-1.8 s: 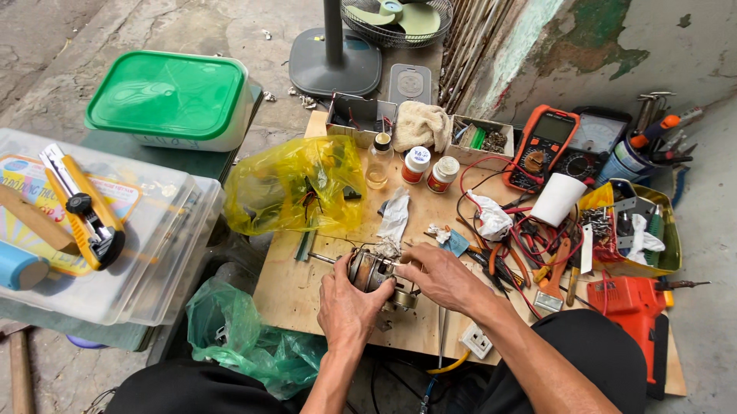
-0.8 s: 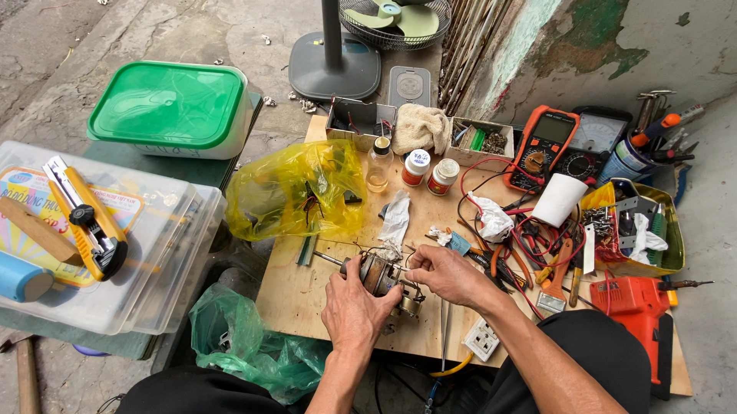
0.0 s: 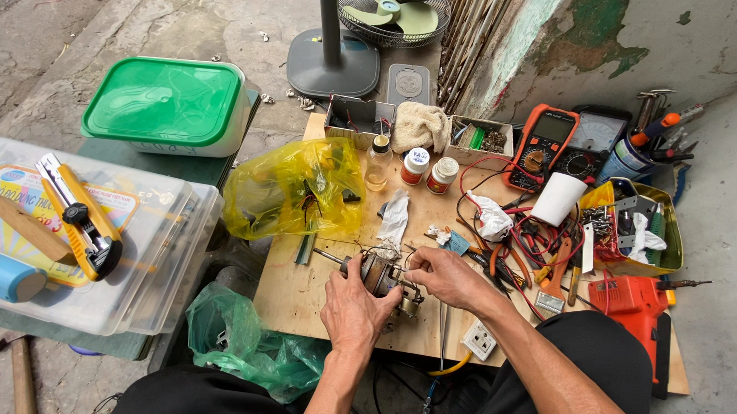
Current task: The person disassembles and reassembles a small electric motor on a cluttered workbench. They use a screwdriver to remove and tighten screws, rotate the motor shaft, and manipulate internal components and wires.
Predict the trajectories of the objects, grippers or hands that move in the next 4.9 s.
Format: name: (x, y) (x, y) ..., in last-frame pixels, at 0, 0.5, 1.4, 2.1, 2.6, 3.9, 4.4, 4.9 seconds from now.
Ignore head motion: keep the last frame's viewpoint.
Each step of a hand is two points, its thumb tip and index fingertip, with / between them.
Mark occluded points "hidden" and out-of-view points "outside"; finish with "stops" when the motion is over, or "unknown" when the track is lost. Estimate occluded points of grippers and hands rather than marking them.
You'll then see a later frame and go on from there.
right hand: (405, 274)/(412, 278) (408, 273)/(418, 288) (407, 265)/(420, 288) (408, 273)/(416, 284) (408, 271)/(420, 290) (408, 266)/(422, 290) (403, 279)/(409, 283) (404, 278)/(413, 280)

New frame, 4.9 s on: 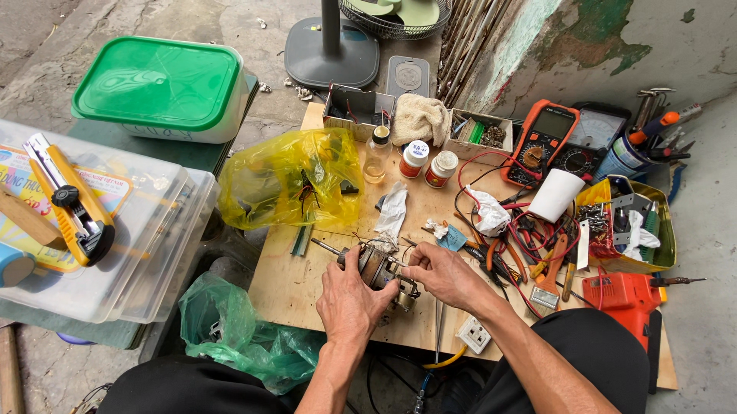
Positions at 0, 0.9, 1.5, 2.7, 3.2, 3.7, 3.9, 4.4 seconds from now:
small electric fan motor: (375, 267) (375, 266) (375, 266) (353, 250) (354, 253) (354, 254) (354, 254) (360, 255)
purple-handled screwdriver: hidden hidden hidden (461, 247) (410, 233) stops
left hand: (397, 284)/(357, 249) (395, 283)/(358, 249) (394, 282)/(357, 248) (331, 245)/(350, 253) (332, 247)/(349, 258) (331, 245)/(349, 256) (330, 245)/(349, 257) (340, 246)/(351, 259)
right hand: (402, 270)/(412, 273) (401, 270)/(408, 272) (403, 263)/(407, 277) (461, 245)/(476, 218) (404, 215)/(408, 192) (407, 215)/(412, 194) (408, 217)/(413, 196) (400, 212)/(415, 196)

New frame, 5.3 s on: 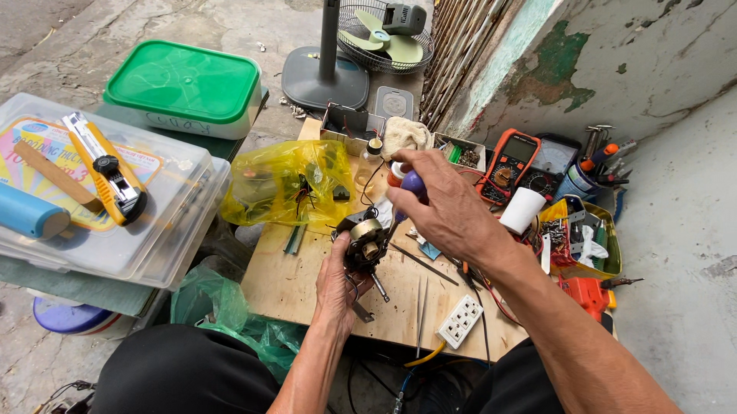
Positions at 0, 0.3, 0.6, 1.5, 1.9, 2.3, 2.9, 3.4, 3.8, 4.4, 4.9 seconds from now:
purple-handled screwdriver: (404, 205) (409, 209) (406, 207) (407, 205) (409, 203) (411, 204) (417, 207) (415, 215) (414, 205) (408, 206) (426, 234)
right hand: (383, 188)/(394, 158) (384, 190)/(395, 160) (380, 194)/(397, 167) (387, 224)/(391, 226) (392, 226)/(395, 221) (394, 230)/(393, 222) (390, 238)/(389, 227) (394, 238)/(388, 234) (394, 238)/(391, 236) (393, 242)/(391, 235) (394, 233)/(397, 231)

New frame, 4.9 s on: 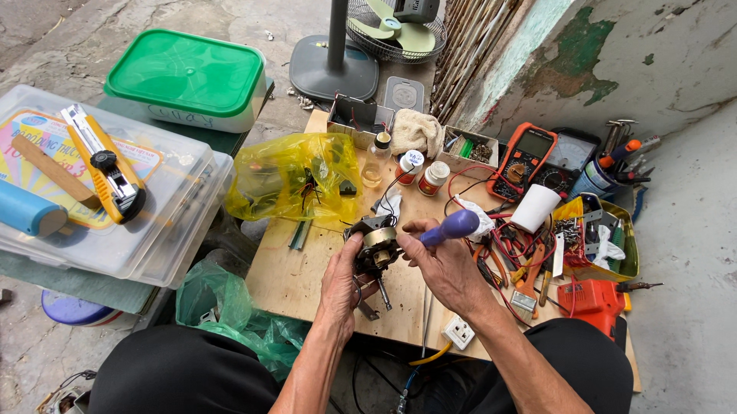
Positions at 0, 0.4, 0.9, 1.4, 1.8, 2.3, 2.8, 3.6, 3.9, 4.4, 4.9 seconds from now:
small electric fan motor: (377, 245) (377, 246) (382, 247) (390, 249) (372, 265) (383, 250) (378, 250) (386, 250) stops
purple-handled screwdriver: (435, 236) (428, 226) (433, 227) (449, 242) (432, 277) (428, 265) (446, 287) (432, 309) (424, 309) (417, 301) (415, 300)
left hand: (362, 236)/(361, 249) (362, 236)/(361, 249) (367, 237)/(363, 250) (381, 233)/(364, 256) (384, 244)/(339, 257) (364, 189)/(345, 222) (393, 268)/(341, 236) (411, 280)/(356, 233) (406, 276)/(355, 238) (373, 263)/(349, 241) (372, 264)/(351, 241)
right hand: (401, 234)/(404, 231) (420, 221)/(445, 191) (422, 208)/(431, 194) (454, 237)/(454, 210) (441, 270)/(445, 263) (440, 253)/(443, 257) (465, 292)/(446, 294) (433, 325)/(430, 309) (426, 325)/(423, 299) (419, 315)/(414, 294) (419, 315)/(415, 293)

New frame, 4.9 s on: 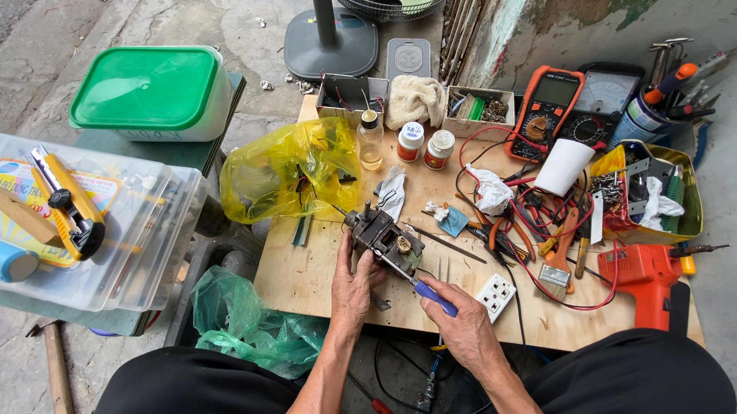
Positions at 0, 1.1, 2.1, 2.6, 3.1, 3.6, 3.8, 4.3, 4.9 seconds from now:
left hand: (369, 253)/(347, 229) (369, 253)/(347, 229) (369, 253)/(347, 229) (372, 255)/(348, 229) (406, 282)/(423, 300) (420, 275)/(415, 288) (408, 265)/(422, 277) (425, 282)/(418, 288) (393, 265)/(401, 281)
right hand: (423, 302)/(419, 279) (423, 298)/(419, 278) (423, 299)/(419, 278) (427, 291)/(422, 279) (424, 281)/(423, 300) (425, 291)/(425, 302) (435, 298)/(428, 304) (425, 316)/(432, 292) (429, 306)/(426, 291)

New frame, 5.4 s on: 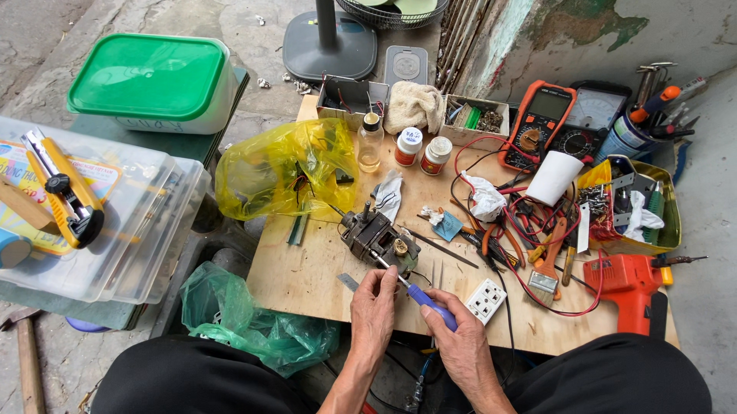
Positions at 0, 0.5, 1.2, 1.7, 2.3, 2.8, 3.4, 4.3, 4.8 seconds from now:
left hand: (393, 268)/(398, 286) (402, 276)/(408, 294) (420, 279)/(422, 293) (424, 277)/(409, 298) (422, 282)/(408, 297) (409, 279)/(422, 289) (416, 280)/(410, 290) (375, 263)/(387, 286) (379, 266)/(349, 225)
right hand: (425, 311)/(423, 294) (429, 298)/(421, 301) (447, 292)/(427, 304) (426, 320)/(429, 307) (440, 308)/(426, 311) (434, 312)/(419, 322) (436, 305)/(430, 302) (425, 314)/(416, 314) (425, 297)/(413, 315)

